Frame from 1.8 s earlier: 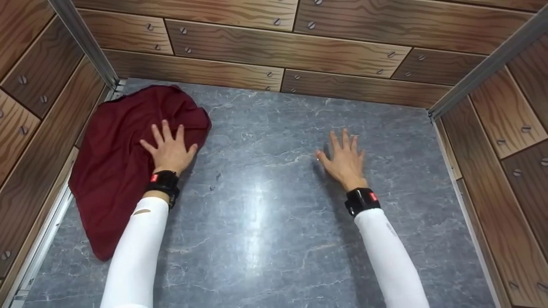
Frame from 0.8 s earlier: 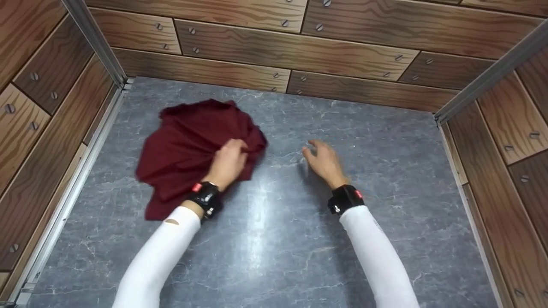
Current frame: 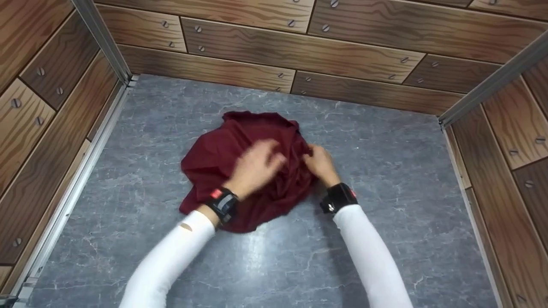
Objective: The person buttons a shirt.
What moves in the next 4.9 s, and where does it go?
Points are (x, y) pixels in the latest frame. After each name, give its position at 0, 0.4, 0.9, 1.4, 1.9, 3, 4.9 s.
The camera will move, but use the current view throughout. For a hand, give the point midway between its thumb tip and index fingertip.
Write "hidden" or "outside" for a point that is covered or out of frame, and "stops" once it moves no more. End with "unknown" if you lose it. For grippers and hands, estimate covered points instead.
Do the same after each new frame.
maroon short-sleeved shirt: (247, 169) (259, 173) (264, 155) (279, 163) (279, 164) (273, 164) (265, 193)
left hand: (287, 154) (232, 140) (245, 115) (285, 184) (293, 177) (233, 127) unknown
right hand: (313, 155) (322, 156) (318, 143) (348, 145) (324, 146) (339, 146) (337, 140)

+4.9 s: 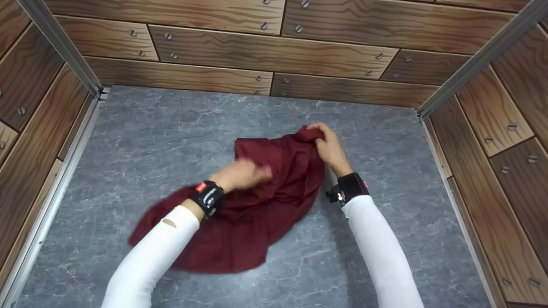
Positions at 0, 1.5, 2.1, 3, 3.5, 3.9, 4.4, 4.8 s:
maroon short-sleeved shirt: (250, 201) (253, 175) (259, 176) (258, 180) (257, 180) (256, 177) (258, 182) (253, 170)
right hand: (320, 141) (330, 152) (305, 147) (304, 142) (316, 134) (350, 123) (354, 139) (342, 115)

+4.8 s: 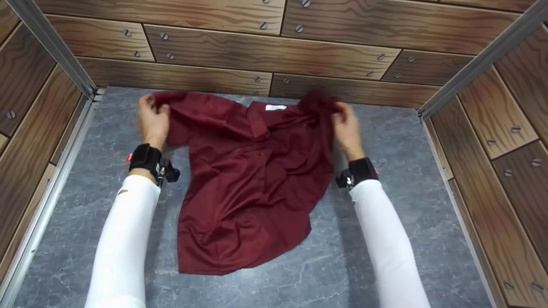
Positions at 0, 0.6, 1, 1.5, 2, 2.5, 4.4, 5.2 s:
left hand: (172, 109) (244, 158) (258, 172) (275, 153) (271, 148) (264, 157) (300, 186) (281, 206)
right hand: (343, 117) (325, 158) (331, 162) (295, 143) (276, 162) (333, 139) (312, 152) (326, 126)

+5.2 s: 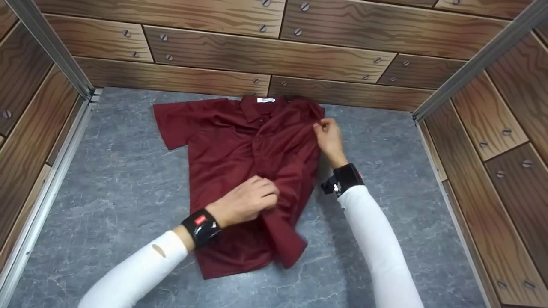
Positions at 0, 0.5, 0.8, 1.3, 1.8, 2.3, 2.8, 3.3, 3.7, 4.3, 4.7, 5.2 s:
maroon short-sleeved shirt: (250, 177) (252, 179) (254, 180) (262, 184) (261, 189) (261, 190) (260, 193) (258, 191) (260, 190) (260, 189) (261, 190) (265, 192)
left hand: (280, 206) (272, 194) (244, 173) (237, 177) (227, 175) (211, 135) (204, 140) (273, 147) (281, 166) (278, 164) (265, 165) (244, 162)
right hand: (323, 128) (317, 153) (311, 168) (332, 185) (336, 185) (322, 137) (326, 144) (280, 127) (280, 130) (277, 119) (298, 146) (318, 157)

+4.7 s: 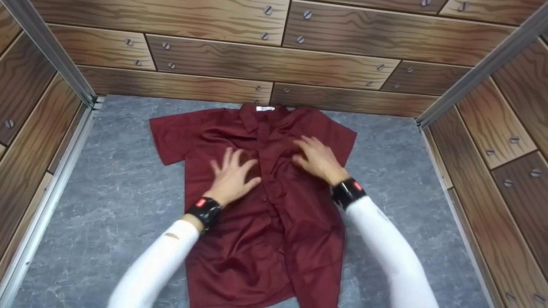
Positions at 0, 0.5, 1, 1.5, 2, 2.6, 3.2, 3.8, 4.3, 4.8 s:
maroon short-sleeved shirt: (263, 198) (267, 200) (272, 197) (273, 195) (274, 187) (273, 179) (273, 181) (274, 189) (275, 177) (273, 165)
left hand: (267, 173) (246, 170) (222, 157) (234, 173) (237, 178) (238, 166) (217, 192) (216, 199) (212, 172) (214, 152)
right hand: (300, 153) (321, 165) (336, 158) (318, 176) (314, 172) unknown

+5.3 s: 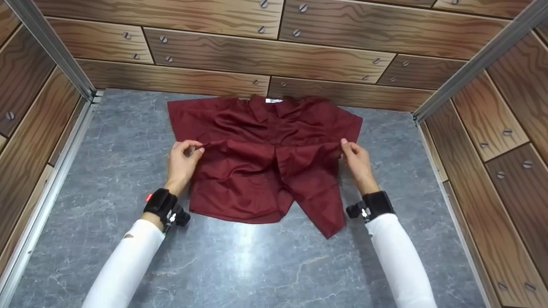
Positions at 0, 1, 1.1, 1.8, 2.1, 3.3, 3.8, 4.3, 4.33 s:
maroon short-sleeved shirt: (269, 157) (271, 164) (271, 164) (269, 185) (268, 191) (267, 196) (268, 195) (269, 206) (269, 209)
left hand: (212, 153) (249, 173) (252, 174) (252, 202) (250, 193) (246, 155) (258, 154) (264, 168) (264, 169)
right hand: (348, 152) (300, 168) (294, 172) (294, 197) (297, 189) (294, 155) (293, 152) (297, 163) (298, 164)

